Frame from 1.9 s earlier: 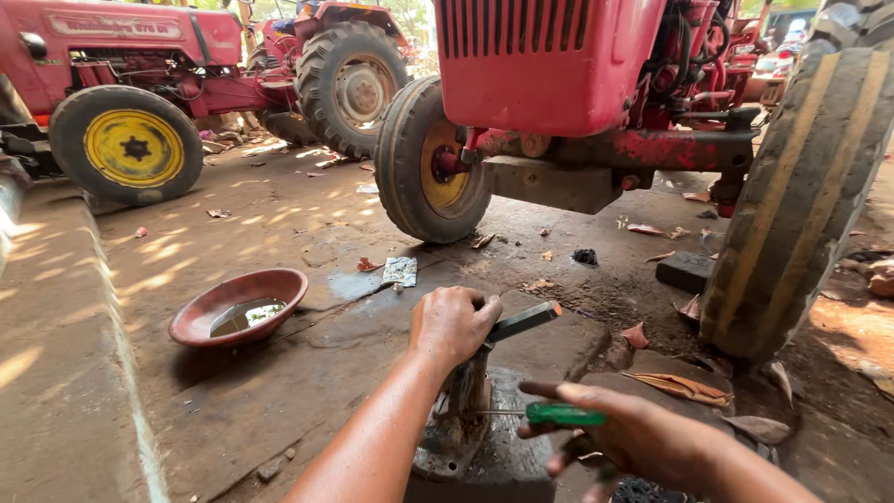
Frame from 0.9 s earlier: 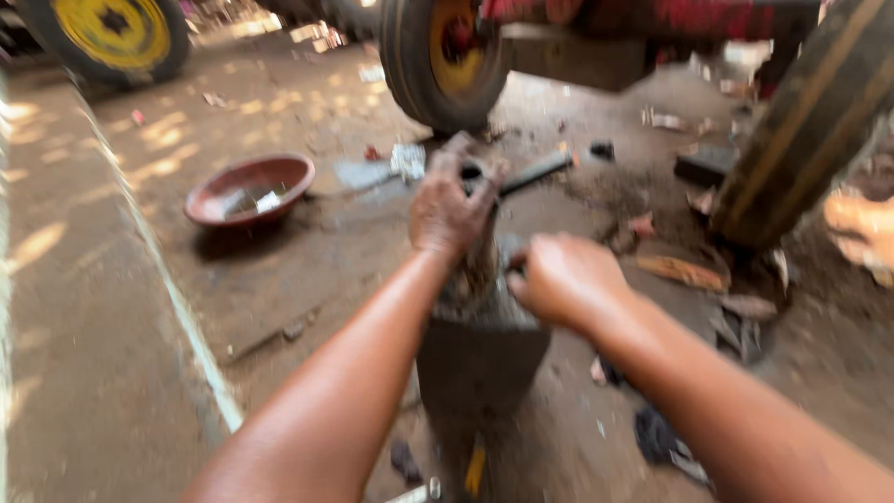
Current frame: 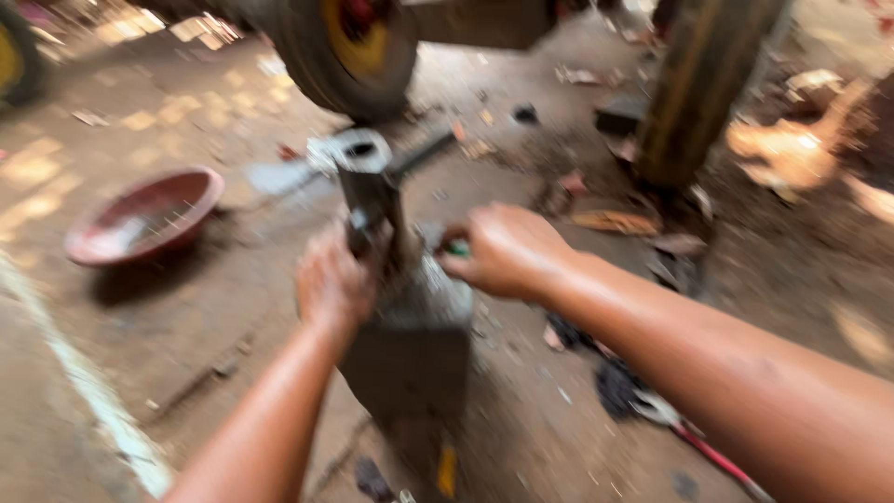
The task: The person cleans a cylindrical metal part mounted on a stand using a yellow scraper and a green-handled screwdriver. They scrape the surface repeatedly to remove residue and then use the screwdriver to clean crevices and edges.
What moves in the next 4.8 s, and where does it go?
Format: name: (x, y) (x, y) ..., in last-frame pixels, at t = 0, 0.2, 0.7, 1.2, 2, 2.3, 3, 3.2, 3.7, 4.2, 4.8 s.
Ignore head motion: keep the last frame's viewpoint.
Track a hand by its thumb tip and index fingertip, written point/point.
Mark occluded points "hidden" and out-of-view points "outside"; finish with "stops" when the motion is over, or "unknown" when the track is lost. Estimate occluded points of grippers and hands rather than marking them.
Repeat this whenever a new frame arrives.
cylindrical metal part with flange and lever: (374, 210) (373, 191) (368, 191) (375, 197) (377, 221) (376, 216) (377, 222) (372, 228) (378, 223) (385, 216) (382, 224)
green-handled screwdriver: (450, 247) (446, 253) hidden hidden (422, 284) (442, 289) (437, 310) (436, 315) (441, 310) (434, 293) (456, 273)
left hand: (388, 225)/(345, 200) (386, 217)/(338, 194) (388, 221)/(339, 200) (389, 223)/(345, 200) (366, 223)/(356, 213) (363, 220)/(348, 210) (360, 222)/(355, 215) (362, 224)/(352, 215) (365, 226)/(351, 214) (366, 221)/(353, 212) (387, 236)/(350, 214)
right hand: (443, 255)/(440, 243) (437, 269)/(428, 256) (417, 287)/(421, 286) (429, 288)/(431, 286) (432, 297)/(422, 284) (449, 293)/(438, 284) (432, 317)/(428, 307) (447, 312)/(439, 306) (446, 313)/(437, 303) (457, 320)/(428, 293) (480, 292)/(466, 276)

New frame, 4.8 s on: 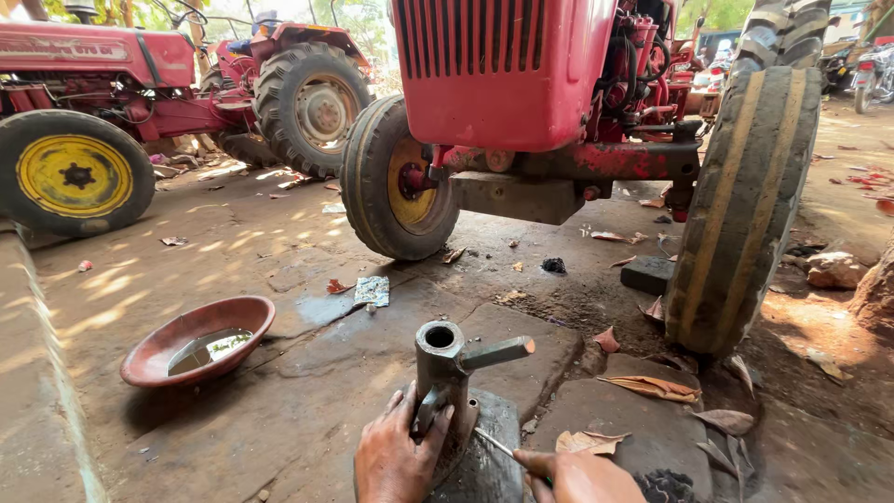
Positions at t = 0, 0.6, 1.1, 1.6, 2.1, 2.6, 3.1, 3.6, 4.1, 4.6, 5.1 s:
green-handled screwdriver: (513, 454) (507, 424) (508, 442) (503, 428) (508, 492) (510, 476) (516, 449) (501, 451) (527, 458) (527, 410) (513, 385)
right hand: (539, 480)/(521, 458) (521, 448)/(510, 433) (524, 459)/(512, 447) (521, 447)/(505, 429) outside/(512, 491) (541, 497)/(517, 473) (552, 477)/(520, 444) (538, 491)/(505, 454) (539, 470)/(514, 439) (537, 429)/(525, 406) (529, 411)/(524, 380)

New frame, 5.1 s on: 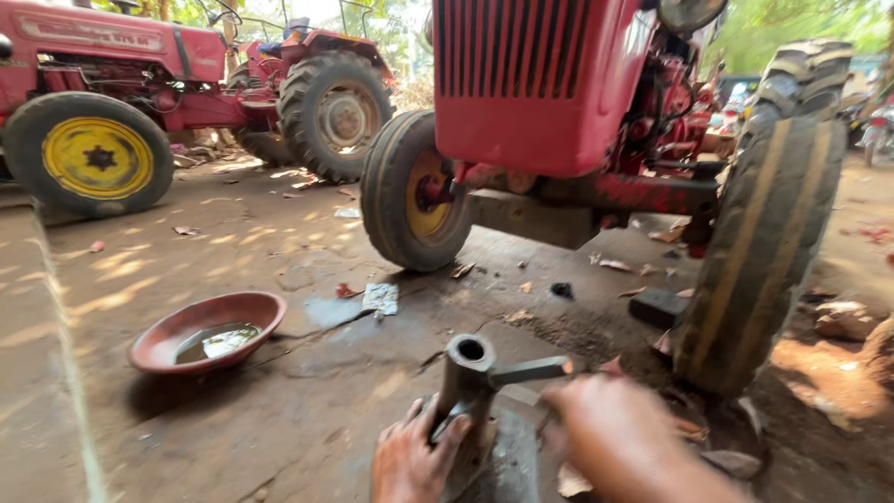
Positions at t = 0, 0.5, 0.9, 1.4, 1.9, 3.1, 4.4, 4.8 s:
cylindrical metal part with flange and lever: (467, 407) (472, 398) (465, 403) (464, 398) (476, 400) (477, 399) (476, 391) (474, 399)
green-handled screwdriver: (539, 401) (552, 426) (546, 433) (544, 458) (551, 474) (556, 474) (535, 464) (557, 459)
right hand: (556, 428)/(550, 396) (554, 438)/(553, 425) (551, 447)/(541, 427) (546, 479)/(536, 458) (559, 469)/(546, 466) (551, 467)/(546, 467) (545, 470)/(542, 474) (564, 464)/(554, 461)

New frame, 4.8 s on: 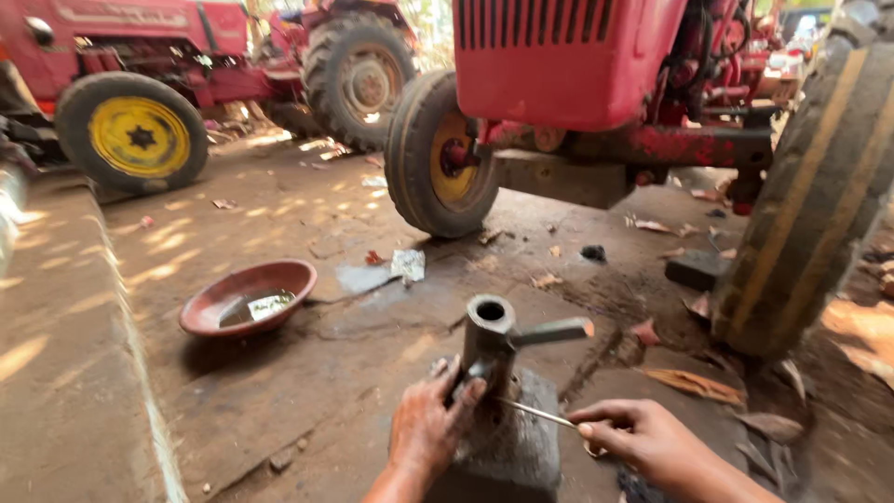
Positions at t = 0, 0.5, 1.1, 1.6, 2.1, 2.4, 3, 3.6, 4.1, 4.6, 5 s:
cylindrical metal part with flange and lever: (487, 366) (489, 370) (519, 327) (521, 300) (496, 341) (516, 360) (524, 380) (514, 375) (512, 382) (516, 300) (527, 299)
green-handled screwdriver: (573, 425) (571, 464) hidden hidden hidden hidden hidden hidden outside stops
left hand: (477, 385)/(456, 365) (473, 385)/(449, 360) (489, 358)/(456, 311) (398, 422)/(369, 399) (428, 398)/(413, 397) (452, 377)/(451, 397) (443, 395)/(425, 407) (444, 371)/(432, 368) (464, 399)/(436, 361) (550, 325)/(509, 281) (557, 330)/(504, 276)
right hand: (580, 430)/(570, 426) (590, 471)/(582, 470) outside (516, 347)/(513, 358) (581, 335)/(554, 340) (605, 362)/(571, 374) (600, 367)/(574, 387) (543, 330)/(523, 336) (548, 376)/(557, 334) outside outside

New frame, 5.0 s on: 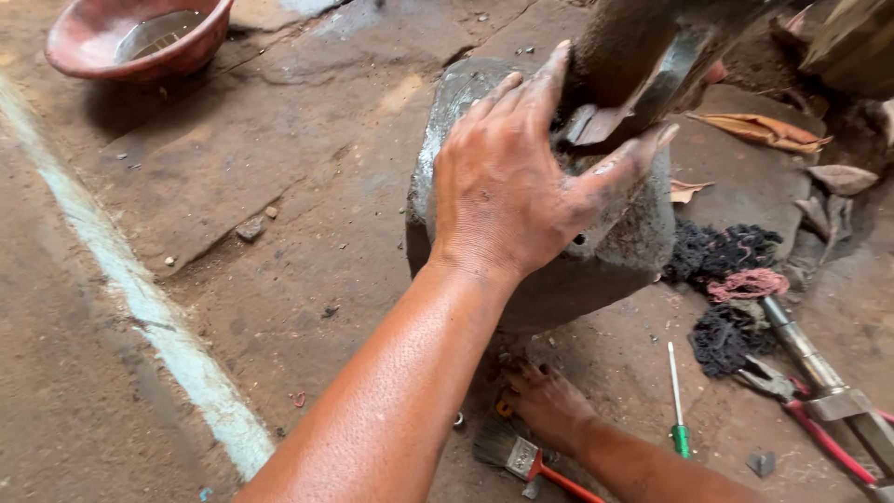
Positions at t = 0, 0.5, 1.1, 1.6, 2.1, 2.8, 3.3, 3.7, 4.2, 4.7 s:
cylindrical metal part with flange and lever: (636, 70) (765, 179) (589, 201) (746, 144) hidden hidden hidden hidden hidden hidden
yellow scraper: (504, 401) hidden hidden (788, 302) outside outside (481, 425) (692, 338) (716, 310) (659, 308)
pink rag: (747, 285) (747, 285) (747, 285) (763, 322) (827, 480) (465, 394) (410, 381) hidden hidden hidden
left hand: (658, 151)/(556, 37) (554, 274)/(495, 207) (456, 289)/(439, 221) (484, 276)/(442, 198) (661, 373)/(594, 299) (450, 326)/(470, 332) (402, 313)/(414, 307) (447, 317)/(441, 313) (419, 329)/(388, 307) (522, 219)/(471, 198)
right hand: (533, 415)/(507, 395) (532, 453)/(525, 443) (718, 377)/(726, 370) (718, 327)/(716, 314) (687, 349)/(676, 355) (514, 399)/(530, 412) (447, 370)/(452, 367) (640, 289)/(629, 304) (630, 264)/(626, 272) (595, 267)/(591, 281)

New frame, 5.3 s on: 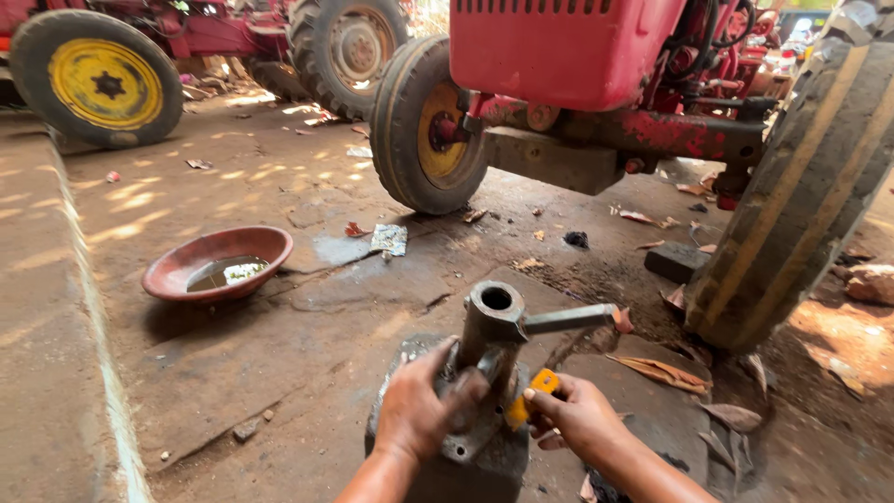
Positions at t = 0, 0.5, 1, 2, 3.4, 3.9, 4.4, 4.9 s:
cylindrical metal part with flange and lever: (487, 358) (476, 384) (477, 397) (475, 404) (465, 401) (467, 402) (464, 407) (466, 400)
yellow scraper: (531, 398) (533, 400) (526, 416) (521, 411) (526, 416) (527, 411) (526, 414) (517, 422)
left hand: (486, 380)/(449, 339) (495, 400)/(452, 345) stops
right hand: (528, 389)/(527, 400) (529, 402)/(528, 414) (527, 405)/(524, 416) (524, 397)/(520, 407) (528, 414)/(522, 420) stops

